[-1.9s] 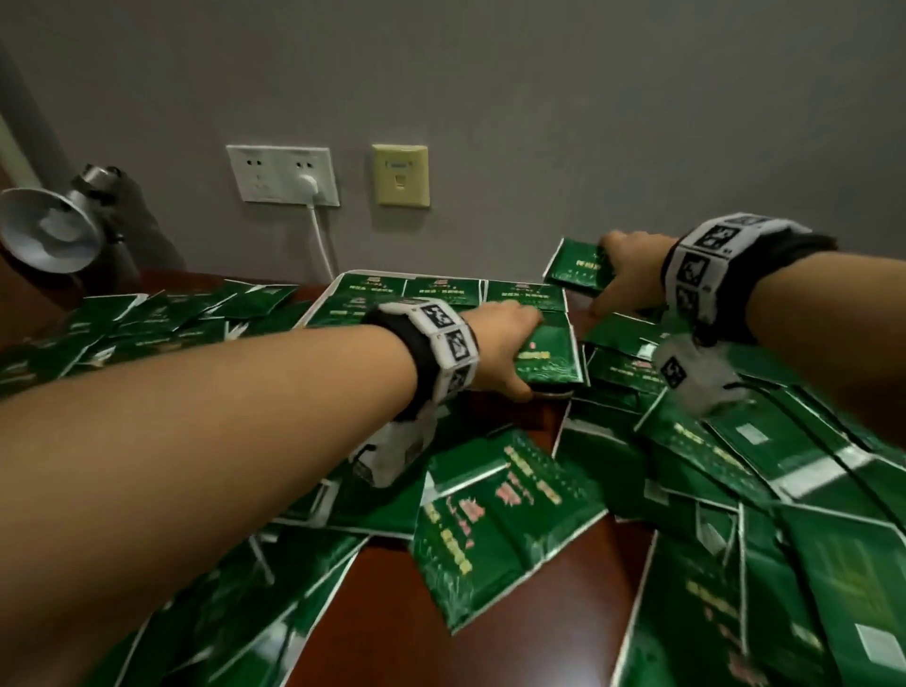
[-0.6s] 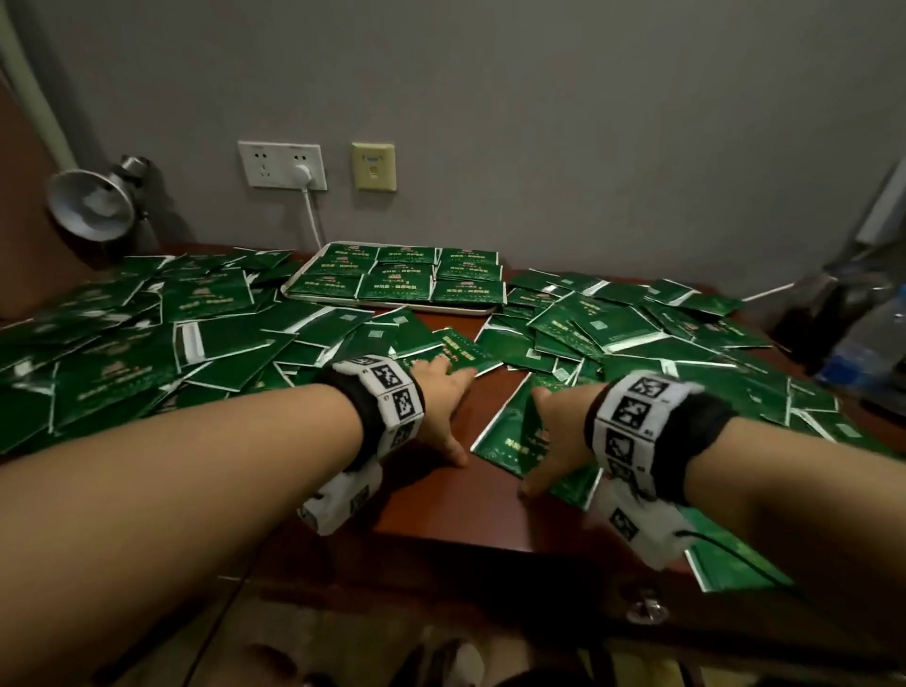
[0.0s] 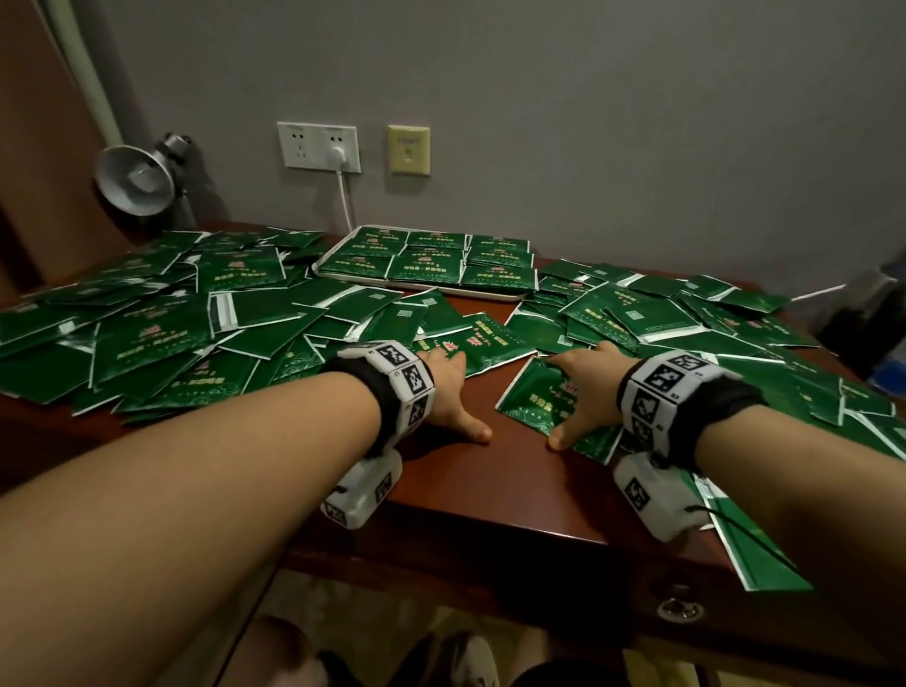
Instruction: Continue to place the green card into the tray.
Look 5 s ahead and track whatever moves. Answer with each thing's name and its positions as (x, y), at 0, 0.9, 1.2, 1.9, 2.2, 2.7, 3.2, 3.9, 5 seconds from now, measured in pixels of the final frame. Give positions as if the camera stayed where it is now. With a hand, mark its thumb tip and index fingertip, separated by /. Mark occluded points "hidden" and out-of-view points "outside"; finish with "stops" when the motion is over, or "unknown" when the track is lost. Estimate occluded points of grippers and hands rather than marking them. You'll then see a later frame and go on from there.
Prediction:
green card packet: (478, 344) (495, 387) (489, 372) (451, 356) (434, 387) (449, 380) (403, 315) (367, 247) (345, 253)
green card packet: (545, 404) (540, 379) (537, 374) (532, 350) (521, 388) (508, 387) (496, 347) (427, 232) (428, 244)
green card packet: hidden hidden hidden hidden hidden hidden hidden (362, 323) (419, 355)
green card packet: hidden hidden hidden hidden hidden hidden hidden (403, 357) (452, 372)
left hand: (489, 435)/(456, 349) (471, 401)/(454, 374) (503, 387)/(471, 387) (424, 303)/(430, 313) (439, 360)/(434, 330) (450, 416)/(435, 364) (390, 362)/(395, 296) (356, 277)/(370, 237) (419, 409)/(412, 367)
right hand: (537, 445)/(549, 366) (553, 380)/(547, 341) (541, 398)/(572, 357) (556, 341)/(562, 323) (530, 378)/(550, 340) (520, 423)/(530, 367) (509, 391)/(512, 329) (438, 247)/(440, 226) (456, 405)/(455, 378)

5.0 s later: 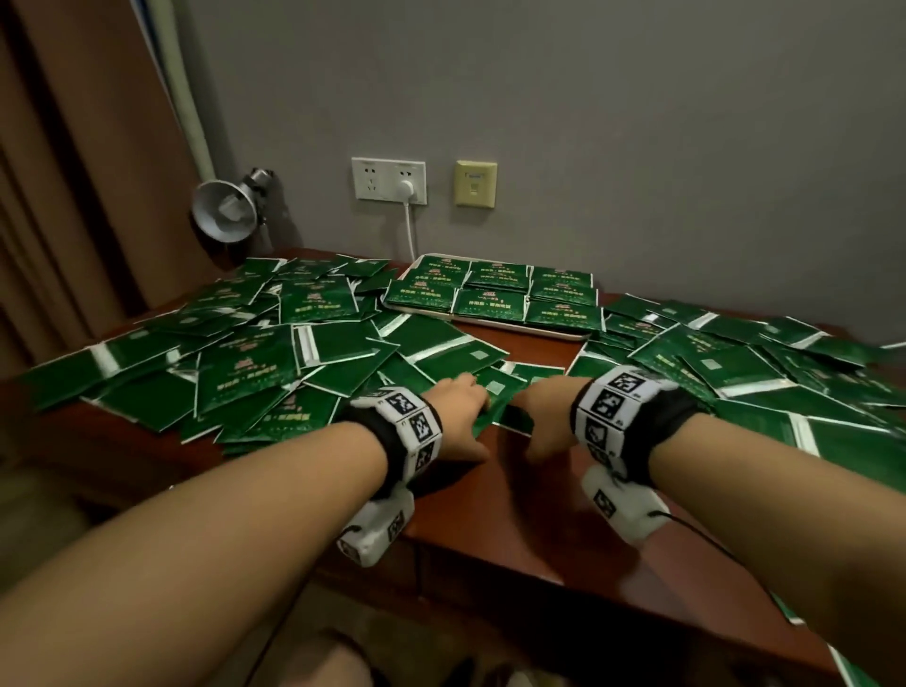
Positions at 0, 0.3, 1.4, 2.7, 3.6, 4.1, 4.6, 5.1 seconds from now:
green card packet: (484, 394) (436, 396) (440, 444) (447, 447) (424, 340) (454, 269) (443, 276) (433, 277)
green card packet: (515, 411) (515, 456) (544, 470) (521, 458) (533, 343) (472, 223) (433, 246) (440, 264)
left hand: (489, 455)/(481, 410) (495, 478)/(486, 448) (457, 439)/(450, 396) (412, 473)/(471, 402) (412, 381)/(421, 307) (441, 290)/(450, 252) (429, 278)/(418, 260) (427, 310)/(426, 294)
right hand: (526, 454)/(523, 424) (517, 501)/(525, 447) (529, 472)/(552, 439) (551, 483)/(505, 414) (530, 387)/(545, 327) (469, 248)/(489, 217) (436, 265)/(443, 246) (470, 317)/(475, 278)

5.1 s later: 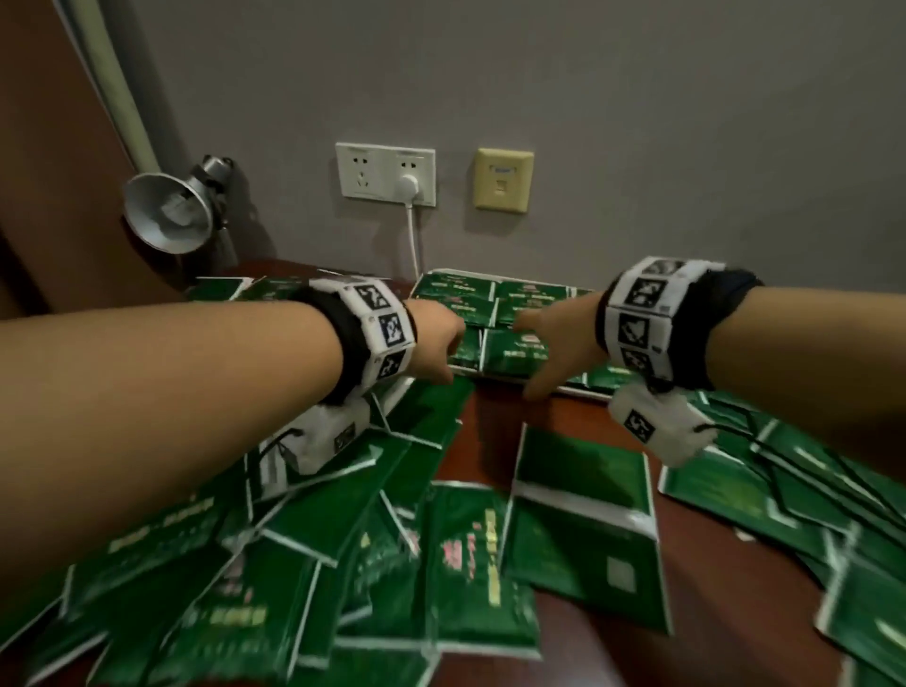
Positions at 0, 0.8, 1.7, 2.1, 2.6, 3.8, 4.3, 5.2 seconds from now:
green card packet: (478, 567) hidden hidden (509, 570) (491, 636) (481, 524) (487, 678) (550, 521)
green card packet: (585, 521) (570, 543) (545, 541) (565, 538) (632, 597) (587, 624) (563, 588) (605, 554)
left hand: (451, 376)/(446, 348) (539, 681)/(506, 547) (540, 661)/(505, 523) (539, 671)/(503, 534) (562, 631)/(451, 532) (424, 537)/(436, 513) (505, 614)/(420, 568) (554, 621)/(526, 480)
right hand: (518, 393)/(517, 324) (635, 681)/(626, 583) (615, 662)/(592, 569) (607, 551)/(632, 557) (593, 652)/(659, 585) (635, 578)/(690, 630) (578, 686)/(543, 533) (639, 635)/(651, 520)

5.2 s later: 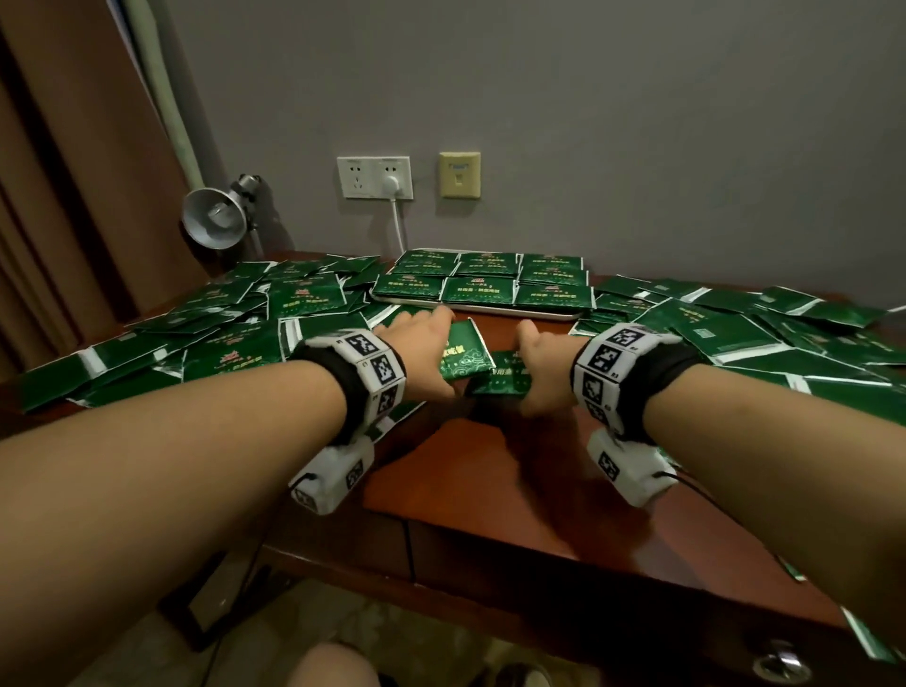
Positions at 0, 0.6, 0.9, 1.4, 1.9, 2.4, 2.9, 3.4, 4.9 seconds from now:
green card packet: (462, 350) (497, 246) (504, 232) (492, 256) stops
green card packet: (500, 374) (561, 250) (549, 240) (554, 260) stops
green card packet: hidden (593, 335) (593, 335) (593, 335) (593, 335) (533, 391) (512, 400) (515, 400) (521, 392)
green card packet: hidden hidden hidden hidden hidden (553, 339) (553, 339) (553, 339) (565, 391)
left hand: (461, 398)/(449, 331) (488, 278)/(488, 234) (494, 257)/(497, 223) (485, 253)/(495, 224) (512, 315)/(522, 302) (503, 445)/(502, 366) (446, 423)/(445, 422) (473, 405)/(436, 427) (517, 430)/(486, 379)
right hand: (515, 411)/(526, 351) (563, 281)/(586, 238) (553, 264)/(569, 227) (545, 262)/(550, 238) (583, 361)/(608, 336) (566, 413)/(537, 394) (562, 403)/(538, 369) (571, 410)/(565, 383) (539, 417)/(584, 368)

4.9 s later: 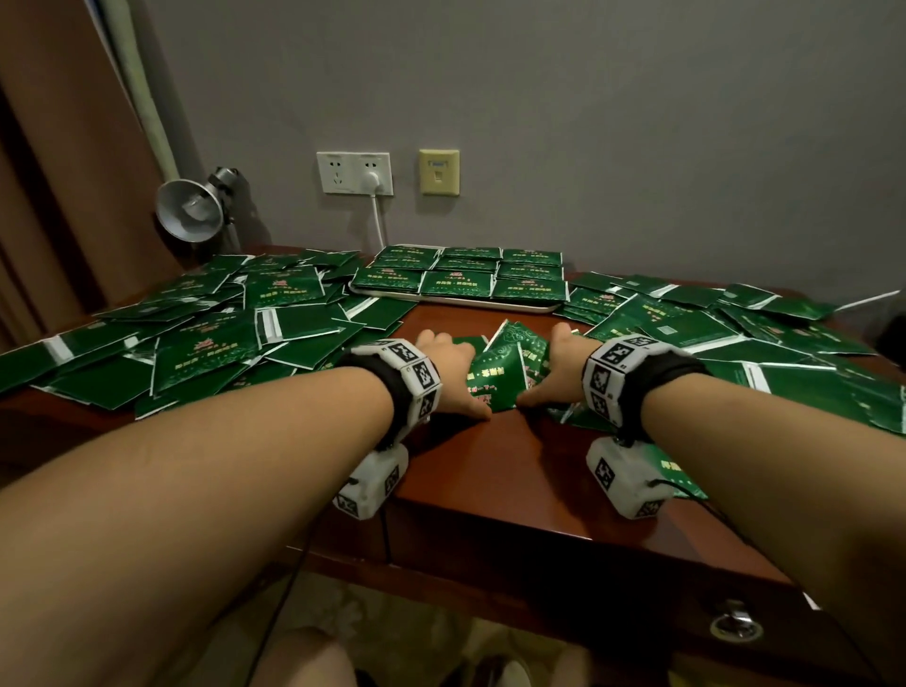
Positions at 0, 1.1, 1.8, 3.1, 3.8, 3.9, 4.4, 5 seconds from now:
green card packet: (495, 377) (470, 366) (472, 366) (466, 210) (441, 299) (443, 296) (470, 244) (466, 261)
green card packet: (527, 351) (491, 404) (478, 393) (495, 374) (485, 330) (491, 322) (529, 248) (530, 272)
left hand: (491, 414)/(462, 366) (426, 365)/(440, 363) (438, 371)/(500, 331) (503, 234)/(445, 187) (435, 342)/(439, 281) (434, 337)/(440, 281) (463, 275)/(464, 237) (466, 269)/(472, 230)
right hand: (513, 402)/(557, 355) (526, 401)/(521, 375) (491, 415)/(516, 362) (512, 402)/(525, 359) (494, 374)/(516, 322) (496, 363)/(518, 313) (526, 275)/(552, 244) (517, 276)/(537, 245)

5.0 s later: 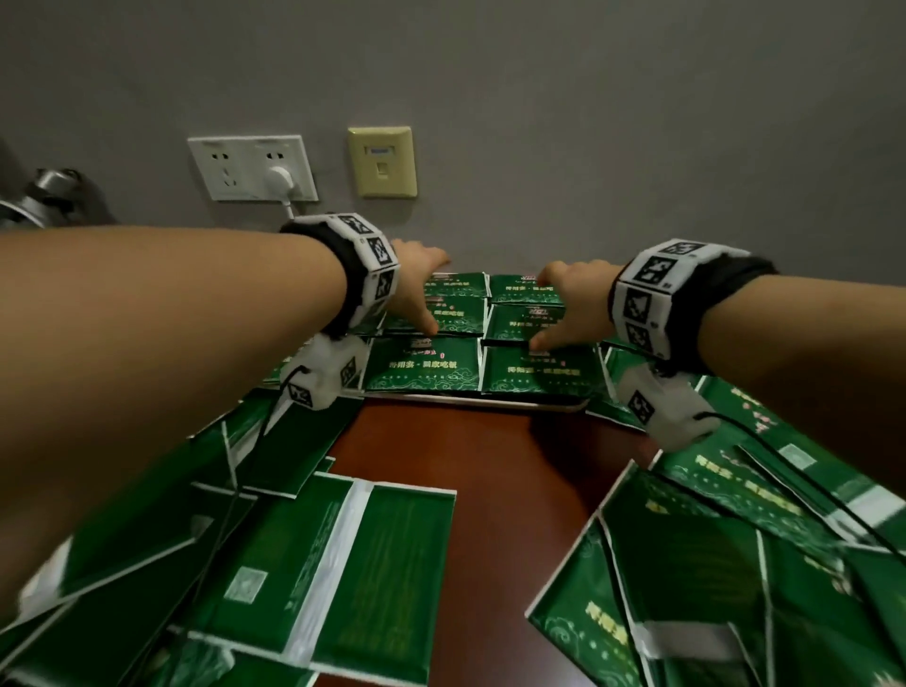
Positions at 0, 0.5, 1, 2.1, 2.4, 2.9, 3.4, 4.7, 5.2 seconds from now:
green card packet: (326, 574) (326, 574) outside outside outside outside outside (344, 474) (340, 349)
green card packet: (583, 609) (583, 609) (583, 609) (616, 660) (598, 644) (591, 656) (571, 654) (490, 453) (409, 339)
left hand: (437, 331)/(441, 259) (340, 598)/(299, 558) outside outside/(399, 584) outside/(408, 622) outside outside (321, 544)/(358, 415) (318, 401)/(340, 319)
right hand: (522, 344)/(546, 280) outside/(395, 611) outside outside/(587, 571) outside/(596, 568) (526, 675)/(580, 603) outside/(565, 594) (507, 563)/(499, 428) (404, 395)/(417, 314)

